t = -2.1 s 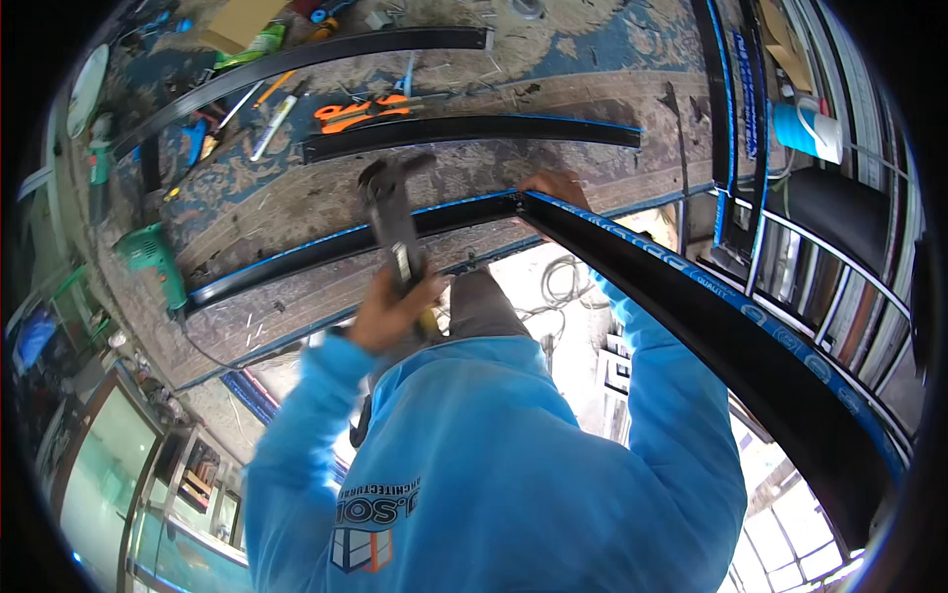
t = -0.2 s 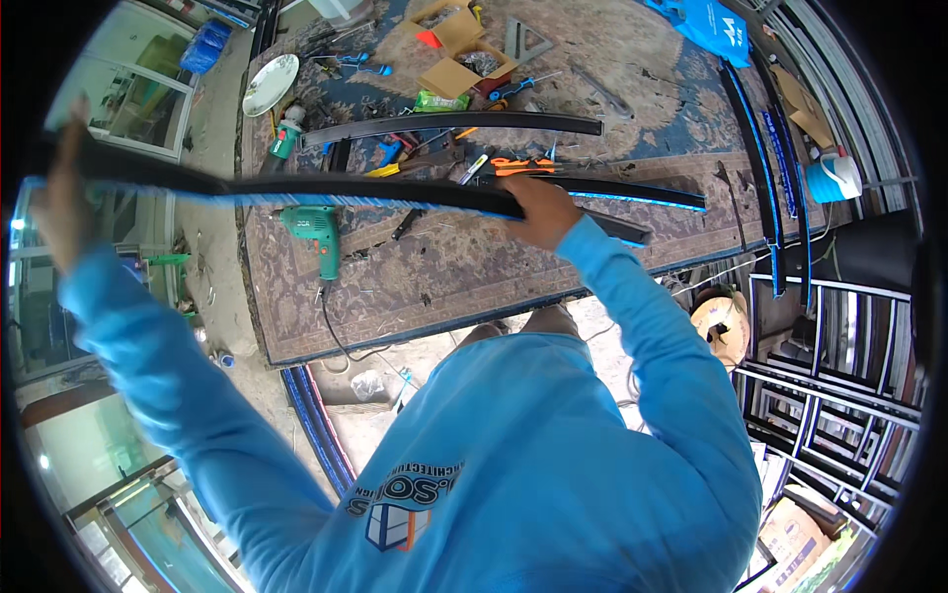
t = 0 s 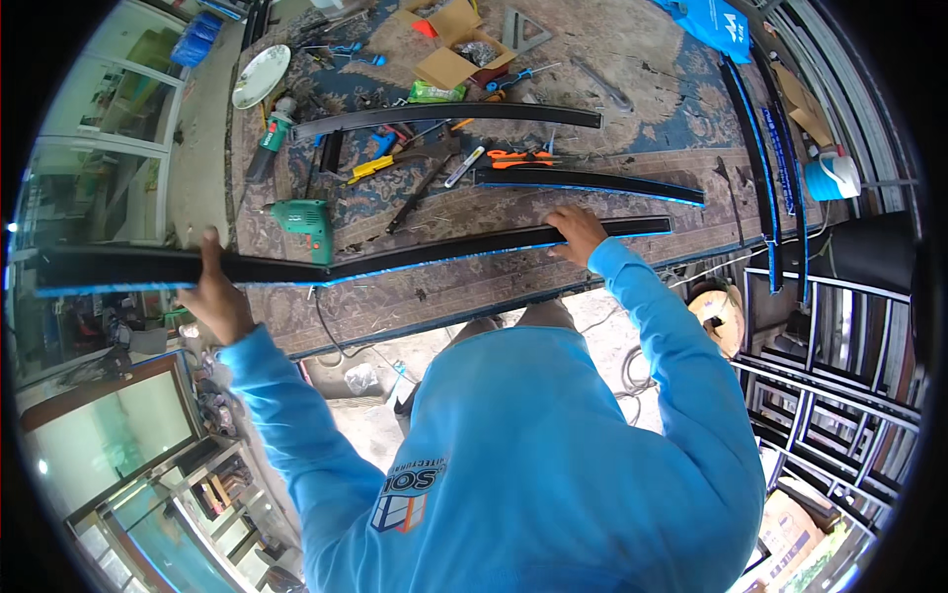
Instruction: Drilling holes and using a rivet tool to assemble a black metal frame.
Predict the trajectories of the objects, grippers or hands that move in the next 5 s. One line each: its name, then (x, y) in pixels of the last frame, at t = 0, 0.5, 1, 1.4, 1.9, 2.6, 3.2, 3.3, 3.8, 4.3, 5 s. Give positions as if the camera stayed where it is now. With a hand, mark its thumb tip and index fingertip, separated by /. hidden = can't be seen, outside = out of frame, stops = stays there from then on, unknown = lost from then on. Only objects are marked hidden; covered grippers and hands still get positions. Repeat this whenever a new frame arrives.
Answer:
L-shaped black metal frame: (467, 246) (498, 256) (519, 252) (527, 249) (520, 254) (517, 255) stops
short black metal bar with blue film: (595, 181) (588, 168) (787, 157) (820, 198) (812, 210) (672, 211) (671, 214) (692, 209) (802, 200) (786, 193) (785, 190)
left hand: (204, 229)/(202, 239) (248, 268)/(248, 270) (276, 292)/(267, 298) (607, 239)/(607, 229) (596, 237)/(597, 231) stops
right hand: (547, 243)/(545, 216) (587, 182)/(596, 152) (768, 128)/(798, 138) (801, 172)/(829, 175) (796, 186)/(823, 194) (657, 231)/(671, 219) (656, 232)/(672, 218) (673, 220)/(690, 210) (788, 191)/(787, 185) (730, 193)/(727, 192) (716, 197)/(716, 192)

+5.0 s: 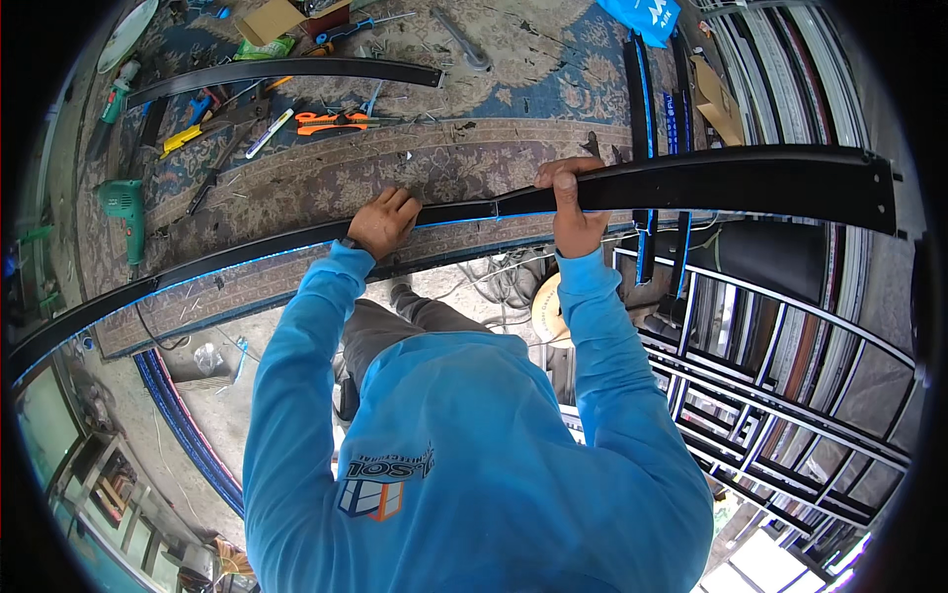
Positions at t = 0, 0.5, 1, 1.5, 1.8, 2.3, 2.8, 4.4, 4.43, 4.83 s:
L-shaped black metal frame: (314, 236) (313, 236) (310, 236) (301, 248) (318, 258) (320, 251) (326, 240) (334, 245) stops
short black metal bar with blue film: (667, 181) (663, 202) (655, 210) (649, 215) (658, 234) (671, 241) (670, 244) (662, 251) (662, 250) (662, 260)
green electric drill: (123, 202) (123, 202) (123, 202) (123, 202) (119, 201) (98, 260) (182, 424) (411, 222) (411, 222) (410, 207)
left hand: (411, 219)/(414, 208) (412, 217)/(415, 207) (413, 227)/(421, 213) (117, 320)/(108, 327) (152, 231)/(125, 212) (112, 282)/(97, 265) (183, 469)/(190, 445) (410, 264)/(408, 252) (410, 262)/(410, 255) (409, 243)/(409, 254)
right hand: (557, 178)/(561, 171) (514, 211)/(525, 188) (500, 219)/(503, 198) (501, 223)/(508, 201) (517, 229)/(525, 212) (501, 229)/(508, 207) (498, 223)/(499, 204) stops

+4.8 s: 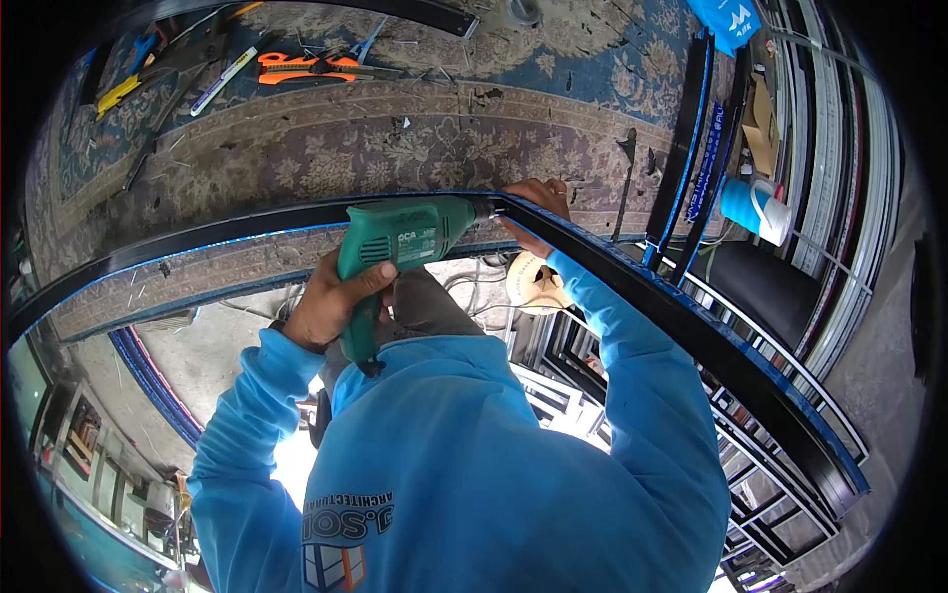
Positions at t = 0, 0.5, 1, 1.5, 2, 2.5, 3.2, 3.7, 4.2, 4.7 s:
L-shaped black metal frame: (296, 216) (291, 219) (293, 220) (289, 218) (297, 218) (242, 221) (293, 216) (330, 208) (293, 212) (294, 212)
short black metal bar with blue film: (674, 313) (673, 316) (673, 314) (677, 316) (671, 326) (655, 274) (656, 302) (658, 300) (672, 288) (682, 282)
green electric drill: (403, 237) (405, 237) (403, 240) (404, 243) (423, 230) (224, 281) (64, 172) (73, 173) stops
left hand: (394, 265)/(392, 266) (395, 262)/(399, 277) (392, 262)/(397, 277) (390, 268)/(398, 282) (405, 266)/(404, 266) (224, 339)/(258, 274) (109, 170)/(77, 152) (431, 80)/(430, 75) (487, 216)/(485, 213) (489, 207)/(490, 204)

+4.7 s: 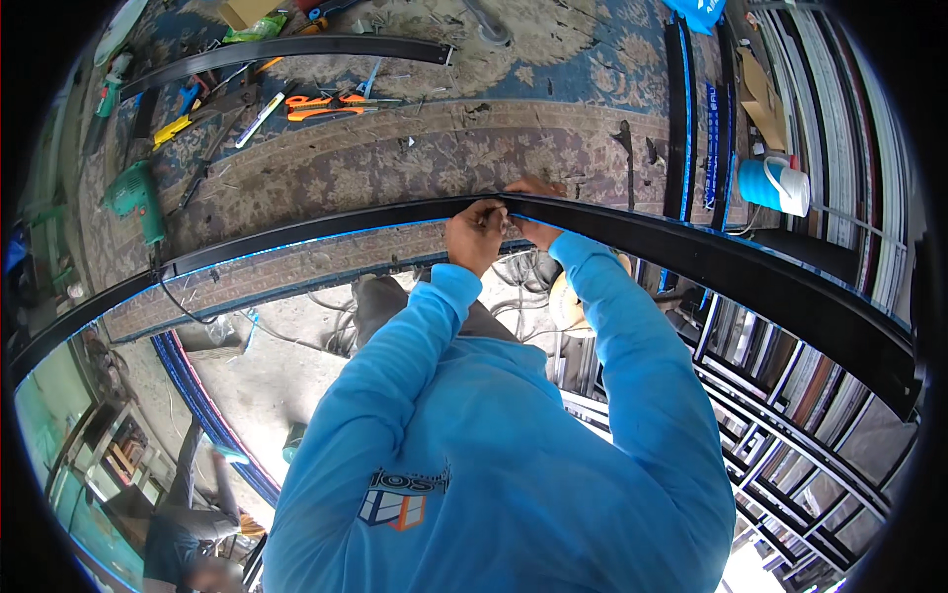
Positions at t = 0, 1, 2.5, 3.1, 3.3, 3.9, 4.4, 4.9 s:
short black metal bar with blue film: (696, 255) (678, 273) (687, 254) (693, 257) (694, 256) (685, 246) (674, 221) (693, 236)
hand riveter with yellow grip: (212, 119) (202, 109) (465, 248) (475, 245) (475, 244) (391, 271) (353, 287) (464, 245)
left hand: (500, 212)/(501, 209) (206, 138)/(203, 131) (467, 259)/(444, 227) (478, 259)/(459, 253) (472, 256)/(453, 257) (384, 292)/(367, 268) (331, 310)/(324, 285) (461, 260)/(423, 239)

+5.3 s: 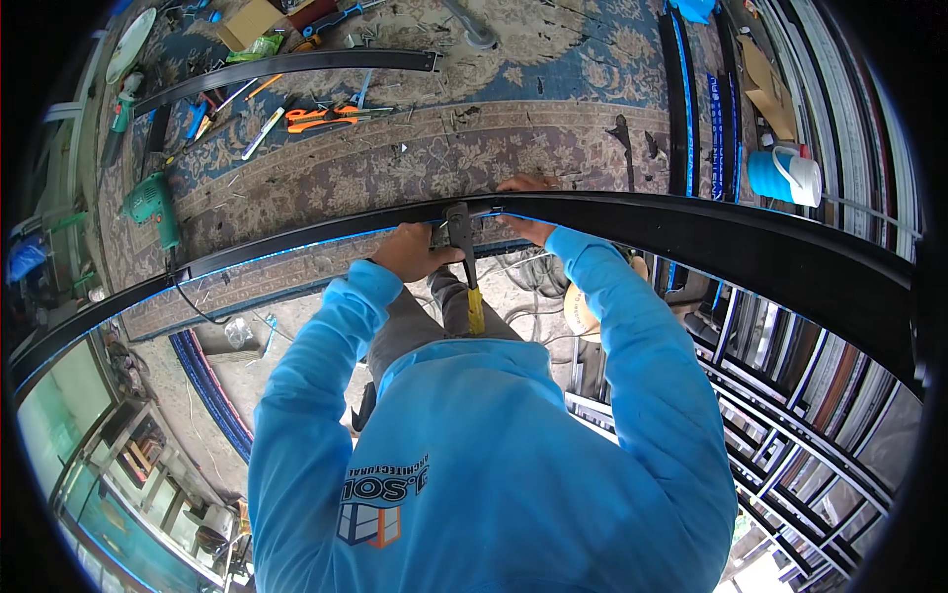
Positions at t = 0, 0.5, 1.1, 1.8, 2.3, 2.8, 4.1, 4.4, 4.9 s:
short black metal bar with blue film: (696, 234) (694, 241) (691, 256) (687, 260) (686, 255) (689, 264) (686, 267) (679, 254) (681, 255)
hand riveter with yellow grip: (462, 245) (476, 242) (485, 262) (490, 265) (482, 263) (481, 263) (478, 261) (487, 265) (475, 257)
left hand: (459, 258)/(430, 235) (473, 258)/(450, 239) (518, 261)/(514, 278) (525, 295)/(523, 302) (497, 303)/(500, 291) (483, 317)/(484, 309) (488, 310)/(487, 304) (512, 291)/(518, 285) (479, 307)/(480, 298)

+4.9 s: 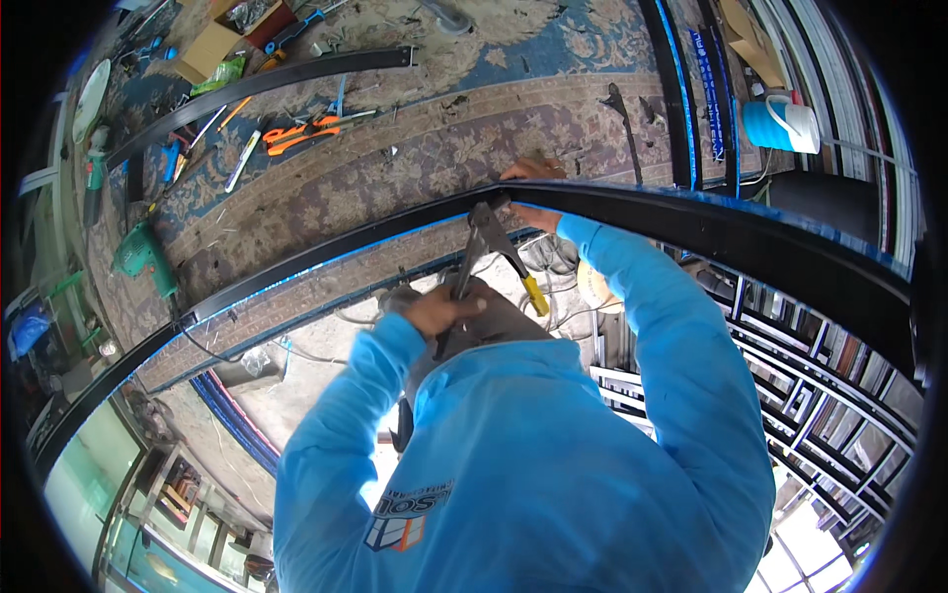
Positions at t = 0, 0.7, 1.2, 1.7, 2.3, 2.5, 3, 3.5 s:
L-shaped black metal frame: (338, 245) (337, 246) (354, 235) (330, 249) stops
short black metal bar with blue film: (696, 222) (698, 219) (696, 150) (696, 191) (714, 242) (717, 219) (723, 201) (718, 196)
green electric drill: (141, 252) (141, 252) (141, 252) (141, 252) (123, 287) (160, 330) (430, 277) (427, 262)
hand riveter with yellow grip: (486, 252) (455, 272) (197, 337) (305, 141) stops
left hand: (498, 303)/(497, 292) (488, 303)/(482, 302) (216, 386)/(205, 355) (240, 187)/(194, 183) (134, 289)/(134, 287) (181, 386)/(173, 345) (438, 322)/(427, 277) (433, 291)/(439, 268)

